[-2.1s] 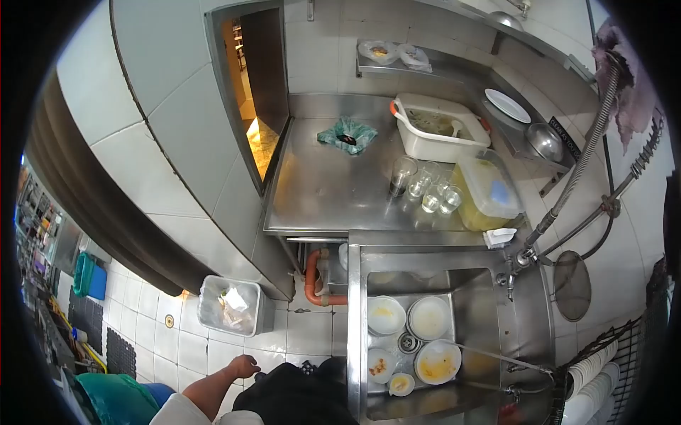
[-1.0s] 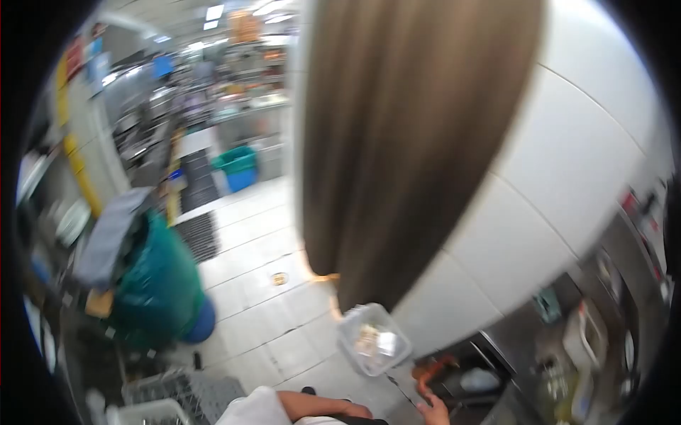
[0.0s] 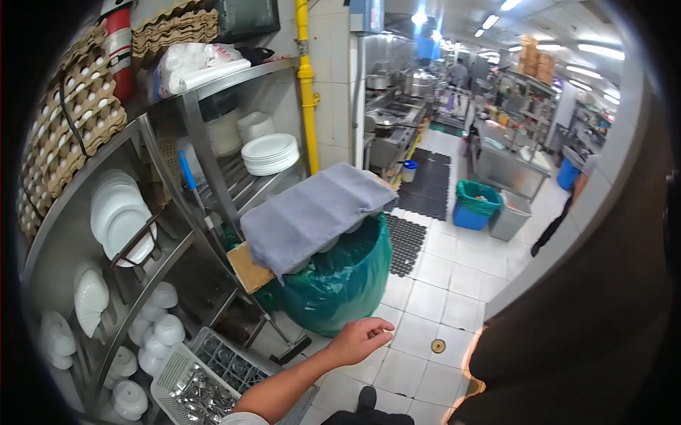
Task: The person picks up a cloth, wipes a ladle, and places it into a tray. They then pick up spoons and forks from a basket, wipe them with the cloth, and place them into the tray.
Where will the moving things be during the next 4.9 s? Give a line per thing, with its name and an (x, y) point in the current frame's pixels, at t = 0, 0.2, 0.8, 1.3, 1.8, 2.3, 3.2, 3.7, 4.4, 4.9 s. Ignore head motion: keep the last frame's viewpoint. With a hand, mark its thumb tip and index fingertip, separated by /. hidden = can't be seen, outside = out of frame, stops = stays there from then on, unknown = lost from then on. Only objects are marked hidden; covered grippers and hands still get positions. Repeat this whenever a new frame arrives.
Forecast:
gray cloth: (316, 216) (316, 216) (316, 216) (316, 211) (311, 230) (303, 255) (325, 323) (368, 260) (395, 250) (355, 281)
left hand: (386, 331)/(388, 324) (352, 317)/(353, 312) (340, 297)/(343, 297) (363, 280)/(364, 278) unknown
right hand: (447, 413)/(446, 414) (438, 342)/(447, 335) (369, 242)/(370, 245) (367, 218)/(373, 229) unknown

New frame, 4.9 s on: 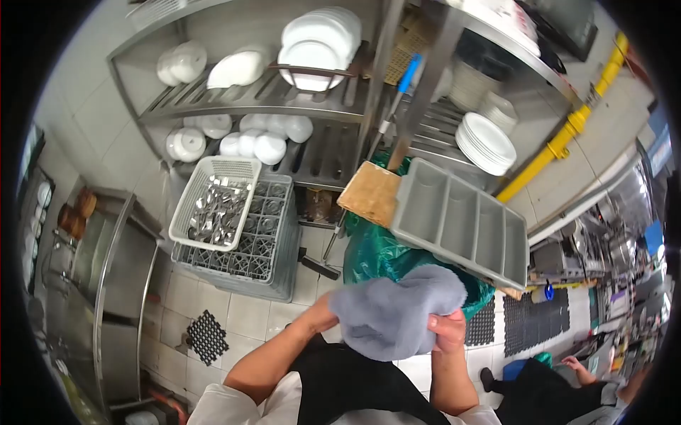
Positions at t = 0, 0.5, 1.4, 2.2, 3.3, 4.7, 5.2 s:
gray cloth: (396, 311) (314, 251) (315, 246) (340, 311) (336, 310) (312, 237) (284, 213)
white cutlery basket: (216, 203) (216, 203) (216, 203) (216, 203) (214, 202) (236, 224) (238, 222)
left hand: (356, 296)/(367, 290) (250, 209)/(277, 207) (247, 200)/(261, 197) (253, 274)/(259, 268) (247, 236)/(236, 229) (272, 270)/(268, 266) (219, 260)/(213, 258)
right hand: (429, 318)/(424, 285) (412, 264)/(397, 255) (411, 295)/(405, 277) (423, 327)/(422, 320) (323, 298)/(327, 294) (281, 239)/(289, 232) (264, 220)/(249, 216)

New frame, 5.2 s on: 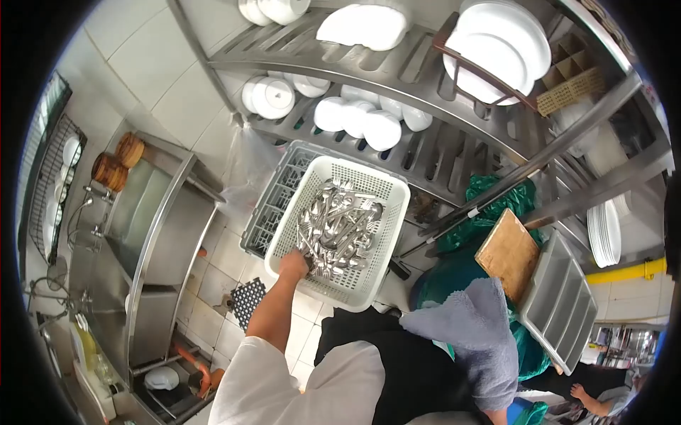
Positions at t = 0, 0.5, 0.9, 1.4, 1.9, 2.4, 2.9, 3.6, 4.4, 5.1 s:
gray cloth: (475, 334) (459, 338) (474, 327) (484, 310) (519, 322) (492, 339) (491, 374) (537, 398) (534, 412) (538, 414)
small steel ladle: hidden (313, 256) (306, 244) (413, 308) (464, 324) (466, 298) (458, 358) (507, 389) (537, 376) (548, 357)
left hand: (303, 260)/(295, 254) (298, 254)/(294, 250) (288, 217)/(295, 209) (428, 272)/(427, 264) (485, 352)/(506, 326) (483, 367)/(487, 362) (565, 339)/(539, 353) (569, 388)/(549, 394) (557, 417)/(548, 417) (530, 412)/(555, 385)
right hand: (440, 322)/(421, 311) (451, 346)/(460, 333) (457, 317)/(465, 303) (476, 294)/(482, 282) (514, 301)/(519, 293) (481, 338)/(479, 334) (480, 363)/(478, 362) (531, 397)/(538, 389) (531, 408)/(535, 402) (532, 411)/(540, 404)

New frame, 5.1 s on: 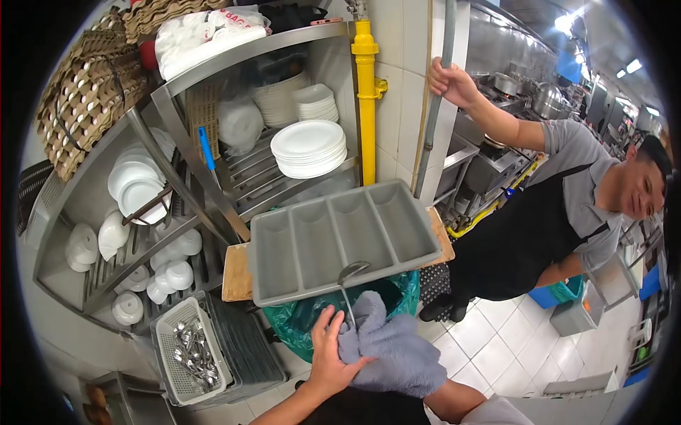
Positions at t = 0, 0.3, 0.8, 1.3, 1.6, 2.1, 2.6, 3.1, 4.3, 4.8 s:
gray cloth: (388, 348) (422, 326) (369, 335) (281, 361) (222, 355) (245, 371) (221, 341) (270, 353) (256, 307) (282, 313)
small steel ladle: (347, 291) (403, 262) (393, 221) stops
small steel ladle: hidden hidden hidden hidden hidden hidden (172, 320) (235, 301) (240, 323) hidden
left hand: (374, 356)/(342, 313) (372, 365)/(355, 325) (319, 364)/(308, 340) (205, 359)/(205, 354) (212, 354)/(211, 342) (178, 339)/(177, 335) (166, 326)/(164, 319) (221, 292)/(219, 286) (248, 332)/(255, 342) (275, 370)/(274, 356)
right hand: (360, 358)/(364, 342) (400, 321)/(406, 302) (354, 335)/(354, 292) (282, 368)/(269, 331) (221, 339)/(220, 322) (234, 359)/(232, 338) (209, 323)/(199, 307) (257, 351)/(254, 318) (242, 310)/(242, 274) (248, 318)/(261, 288)

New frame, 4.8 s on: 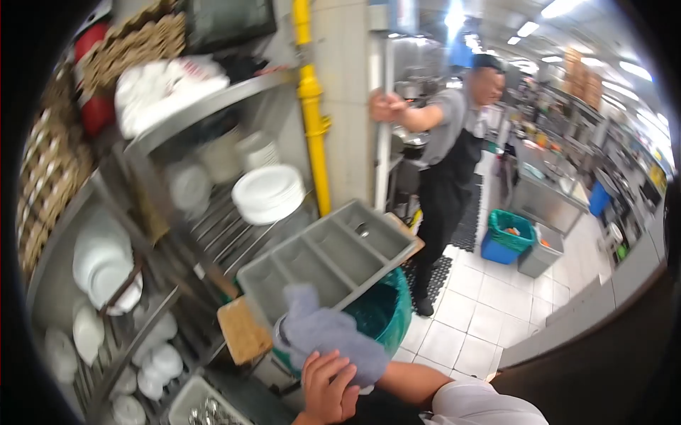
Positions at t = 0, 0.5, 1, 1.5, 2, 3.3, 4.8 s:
gray cloth: (328, 335) (351, 365) (367, 378) (363, 376) (382, 373) (320, 391) hidden
small steel ladle: hidden hidden hidden (330, 347) (333, 327) hidden hidden
left hand: (356, 381)/(350, 367) (291, 356)/(304, 369) (285, 324)/(292, 354) (372, 420)/(367, 404) (379, 388)/(335, 353) (292, 409)/(283, 401) unknown
right hand: (296, 355)/(299, 321) (313, 378)/(311, 344) (337, 389)/(327, 351) (332, 377)/(324, 352) (360, 384)/(352, 362) (299, 397)/(286, 369) unknown

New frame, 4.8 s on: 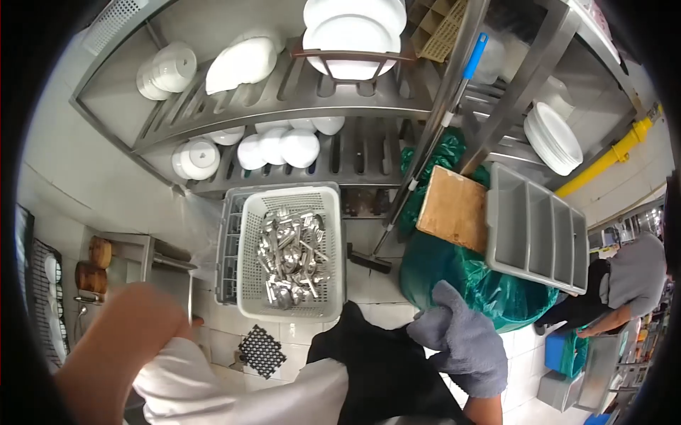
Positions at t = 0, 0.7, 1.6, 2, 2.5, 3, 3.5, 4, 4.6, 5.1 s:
gray cloth: hidden (453, 345) (404, 280) (467, 277) (501, 286) (504, 311) (538, 325) (492, 300) (531, 333) (559, 342)
small steel ladle: hidden hidden (368, 272) (424, 307) (482, 323) (489, 263) (525, 276) (515, 279) (545, 281) (583, 284)

